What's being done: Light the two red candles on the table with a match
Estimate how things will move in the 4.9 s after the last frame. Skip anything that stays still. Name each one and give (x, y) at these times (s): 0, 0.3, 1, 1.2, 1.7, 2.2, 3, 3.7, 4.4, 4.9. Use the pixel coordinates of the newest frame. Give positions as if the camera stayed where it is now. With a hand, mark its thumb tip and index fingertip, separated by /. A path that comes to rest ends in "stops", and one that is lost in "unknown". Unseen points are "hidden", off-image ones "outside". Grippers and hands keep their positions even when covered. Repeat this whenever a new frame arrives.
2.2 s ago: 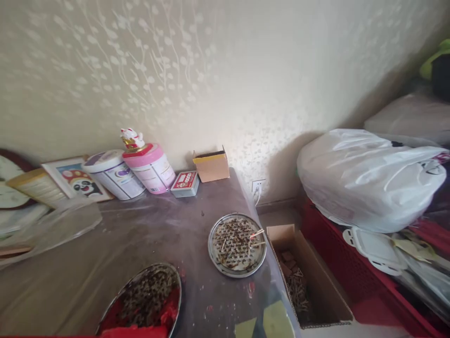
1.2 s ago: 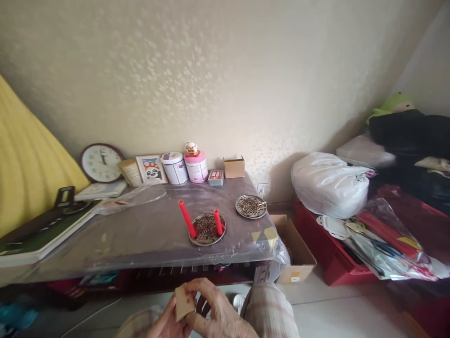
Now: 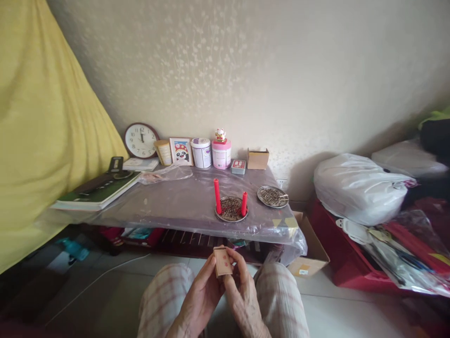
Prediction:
small brown matchbox: (223, 262) (214, 269) (218, 292) (212, 289) (214, 290) (213, 293) (214, 297) (210, 284) (207, 280) (205, 276)
left hand: (215, 257)/(226, 253) (209, 262)/(218, 258) (212, 279)/(222, 274) (207, 279)/(221, 282) (209, 277)/(220, 277) (208, 280)/(218, 277) (210, 280)/(221, 273) (206, 268)/(220, 267) unknown
right hand: (224, 272)/(225, 252) (231, 265)/(229, 255) (229, 264)/(231, 272) (230, 261)/(230, 264) (228, 263)/(224, 269) (227, 261)/(222, 268) (221, 273)/(222, 283) (221, 266)/(223, 275) (219, 261)/(221, 272) (238, 246)/(231, 254)

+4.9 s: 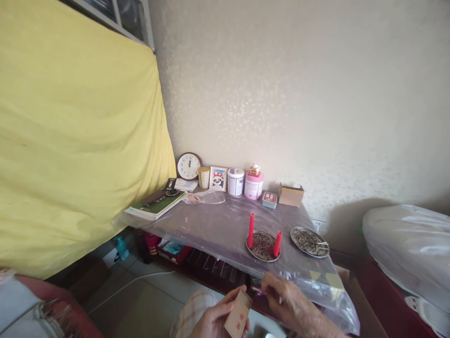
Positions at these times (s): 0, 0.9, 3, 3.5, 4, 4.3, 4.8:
small brown matchbox: (238, 315) (235, 290) (240, 290) (244, 295) (243, 290) (243, 283) (243, 284)
wooden matchstick: (257, 289) hidden (269, 279) (268, 287) (265, 283) (254, 281) (253, 282)
left hand: (234, 299)/(246, 290) (231, 280)/(237, 277) (237, 300)/(239, 282) (239, 309)/(241, 285) (241, 301)/(243, 283) (242, 290)/(243, 278) (240, 294)/(243, 278)

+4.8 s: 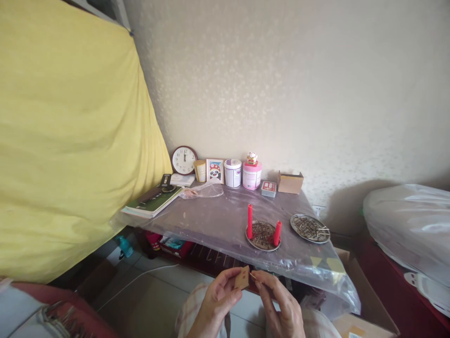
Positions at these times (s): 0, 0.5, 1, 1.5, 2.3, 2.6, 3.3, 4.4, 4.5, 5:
small brown matchbox: (242, 278) (241, 278) (241, 278) (240, 278) (242, 264) (241, 261) (238, 260) (237, 262) (237, 261) (241, 264)
wooden matchstick: (252, 275) (252, 276) (251, 276) (250, 276) (250, 261) (258, 268) (261, 251) (264, 249) (259, 252) (248, 262)
left hand: (240, 288)/(242, 271) (240, 284)/(243, 272) (240, 286)/(242, 271) (239, 285)/(243, 272) (238, 265)/(241, 262) (238, 262)/(240, 260) (235, 262)/(239, 260) (232, 263)/(236, 261) (233, 263)/(236, 262) (237, 265)/(239, 263)
right hand: (259, 286)/(253, 277) (258, 287)/(254, 280) (258, 286)/(253, 278) (258, 287)/(252, 278) (260, 267)/(254, 265) (263, 272)/(257, 268) (268, 257)/(266, 255) (270, 253)/(268, 252) (266, 257)/(265, 256) (257, 269)/(251, 266)

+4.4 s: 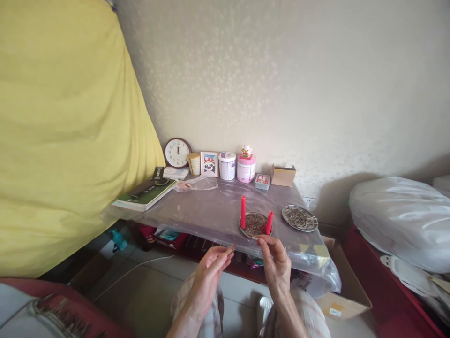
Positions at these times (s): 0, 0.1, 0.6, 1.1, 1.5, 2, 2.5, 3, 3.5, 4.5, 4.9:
small brown matchbox: (230, 250) (230, 249) (233, 251) (234, 248) (230, 249) (222, 259) (220, 268) (221, 272) (218, 275) stops
wooden matchstick: (255, 238) (251, 240) (240, 249) (246, 245) (255, 239) (260, 234) (263, 226) (261, 221) (258, 214) (252, 199) (251, 197)
left hand: (224, 251)/(229, 249) (226, 251)/(229, 250) (230, 253)/(231, 251) (227, 250)/(232, 248) (223, 253)/(228, 250) (214, 260)/(219, 258) (213, 268)/(219, 264) (211, 273)/(216, 270) (207, 275)/(213, 273) stops
right hand: (261, 240)/(260, 240) (258, 244)/(256, 244) (248, 256)/(243, 253) (252, 249)/(247, 250) (263, 241)/(261, 243) (265, 236)/(263, 238) (270, 227)/(267, 231) (269, 224)/(270, 226) (265, 218)/(268, 219) (258, 200)/(259, 206) (256, 198)/(257, 203)

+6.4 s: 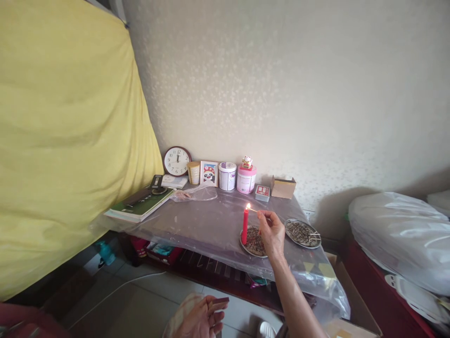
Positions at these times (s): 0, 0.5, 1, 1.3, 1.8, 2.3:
wooden matchstick: (253, 210) (285, 209) (289, 227) (285, 231) stops
right hand: (259, 212)/(258, 216) (293, 212)/(292, 218) (296, 229)/(295, 235) (292, 232)/(291, 238) (289, 231)/(288, 237) (289, 231)/(287, 236)

